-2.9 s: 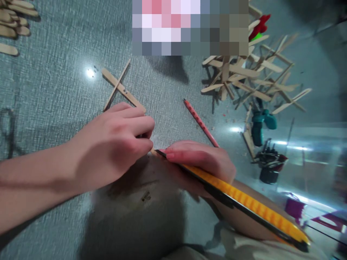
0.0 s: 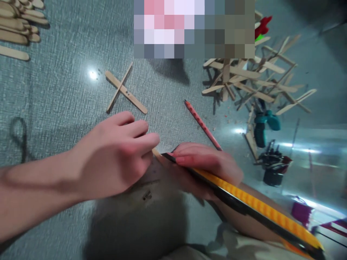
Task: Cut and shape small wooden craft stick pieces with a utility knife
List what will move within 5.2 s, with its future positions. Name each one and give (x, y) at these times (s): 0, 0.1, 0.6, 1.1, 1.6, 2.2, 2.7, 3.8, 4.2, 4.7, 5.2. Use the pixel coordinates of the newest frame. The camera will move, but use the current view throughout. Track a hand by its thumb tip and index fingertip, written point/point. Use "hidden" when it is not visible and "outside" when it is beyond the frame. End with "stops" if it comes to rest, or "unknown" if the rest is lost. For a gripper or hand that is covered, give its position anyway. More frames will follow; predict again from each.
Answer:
yellow and black utility knife: (236, 198) (240, 198) (254, 191) (251, 188) (231, 193) (240, 196) (254, 197) (224, 227) (177, 191) (172, 187) (172, 187)
narrow wooden craft stick: (156, 153) (155, 154) (152, 159) (149, 163) (147, 155) (148, 143) (146, 150) (150, 150) stops
left hand: (147, 149)/(140, 156) (148, 146)/(140, 155) (153, 148)/(145, 154) (152, 150)/(152, 145) (147, 164)/(163, 137) (140, 159)/(136, 166) (132, 165)/(132, 171) (136, 165)/(136, 166) (139, 165)/(143, 159) (140, 162)/(145, 154) (141, 164)/(145, 156)
right hand: (191, 176)/(174, 167) (185, 172)/(176, 165) (184, 166)/(188, 160) (181, 167)/(185, 162) (169, 171)/(165, 172) (183, 169)/(176, 163) (204, 173)/(184, 159) (247, 234)/(215, 218) (176, 197)/(172, 173) (172, 193)/(167, 168) (173, 194)/(168, 170)

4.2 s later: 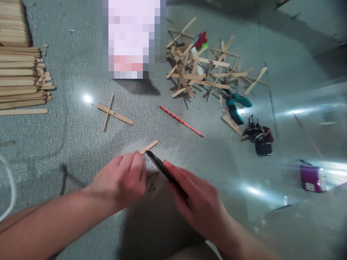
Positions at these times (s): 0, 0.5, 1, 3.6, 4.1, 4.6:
yellow and black utility knife: (169, 177) (166, 176) (167, 176) (162, 167) (160, 166) (161, 169)
right hand: (172, 183)/(161, 164) (169, 181)/(158, 162) (171, 182)/(160, 163) (166, 178)/(156, 164) stops

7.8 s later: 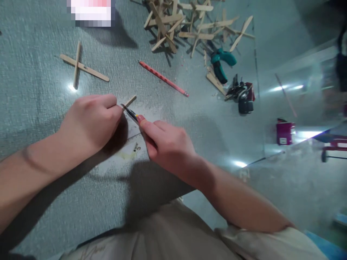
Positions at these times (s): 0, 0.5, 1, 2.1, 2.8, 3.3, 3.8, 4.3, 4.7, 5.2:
yellow and black utility knife: (138, 121) (137, 120) (178, 104) (222, 134) (166, 121) (153, 148) stops
narrow wooden craft stick: (125, 106) (125, 106) (123, 107) (172, 168) (129, 123) (131, 124) (130, 122) stops
left hand: (115, 112)/(108, 126) (113, 115)/(108, 125) (117, 110)/(110, 122) (164, 175)/(177, 170) (128, 123)/(122, 122) (129, 134)/(124, 127) (125, 135)/(123, 136) stops
right hand: (147, 133)/(133, 120) (146, 131)/(132, 117) (169, 122)/(177, 95) (197, 160)/(214, 125) (164, 129)/(161, 112) (156, 156)/(146, 140) (154, 152)/(145, 138) stops

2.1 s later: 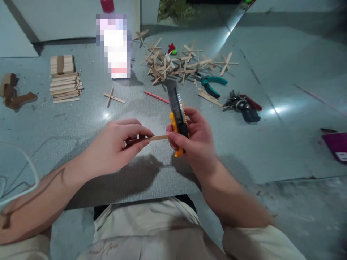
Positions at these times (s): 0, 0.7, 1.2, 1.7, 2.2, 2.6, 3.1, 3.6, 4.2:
yellow and black utility knife: (178, 119) (160, 123) (153, 142) (153, 140) (153, 141) (153, 141) (153, 140) (149, 136) (148, 134)
narrow wooden craft stick: (151, 139) (138, 126) (140, 128) (139, 126) stops
left hand: (145, 140)/(154, 140) (137, 125)/(134, 126) (138, 134)/(136, 131) (135, 135)/(134, 136) (134, 134)/(135, 137) (135, 133)/(135, 137) (135, 135)/(135, 137) (135, 135)/(135, 137) (132, 132)/(133, 135)
right hand: (166, 134)/(175, 116) (159, 128)/(158, 118) (154, 148)/(149, 137) (153, 145)/(148, 136) stops

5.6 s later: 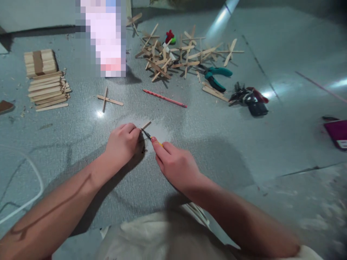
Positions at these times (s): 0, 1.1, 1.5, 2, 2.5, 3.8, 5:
yellow and black utility knife: (154, 140) (154, 139) (154, 138) (153, 136) (158, 132) (168, 121) (173, 122)
narrow wooden craft stick: (143, 129) (143, 127) (143, 127) (143, 127) (138, 125) (151, 138) (150, 142)
left hand: (135, 134)/(136, 140) (135, 132)/(136, 138) (134, 133)/(137, 139) (135, 134)/(136, 140) (133, 129)/(135, 135) (153, 143)/(147, 140) (110, 120)/(109, 120)
right hand: (160, 152)/(150, 140) (159, 147)/(155, 136) (158, 146)/(154, 135) (159, 146)/(155, 138) (158, 141)/(157, 131) (158, 131)/(164, 119) (161, 135)/(167, 120)

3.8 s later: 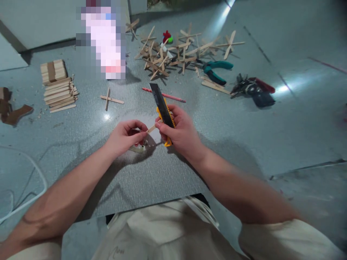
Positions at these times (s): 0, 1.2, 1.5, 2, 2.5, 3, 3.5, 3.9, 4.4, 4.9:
yellow and black utility knife: (163, 114) (168, 115) (182, 112) (167, 119) (167, 128) (156, 127) stops
narrow wooden craft stick: (149, 131) (148, 134) (150, 125) (141, 126) (140, 126) (139, 127) (139, 127) (140, 127) (143, 128) (145, 130)
left hand: (150, 136)/(146, 133) (112, 117)/(111, 117) (135, 119)/(139, 122) (134, 128)/(137, 129) (134, 125)/(139, 127) (135, 126)/(140, 128) (135, 126)/(140, 128) (135, 126)/(140, 129) (135, 135)/(138, 135) (148, 145)/(139, 136)
right hand: (154, 123)/(160, 113) (156, 126)/(163, 113) (161, 126)/(170, 118) (161, 125)/(161, 121) (169, 133)/(160, 125) (164, 132)/(153, 126) (166, 132)/(153, 126) (167, 130)/(151, 128) (165, 125)/(152, 125) (168, 126)/(153, 125)

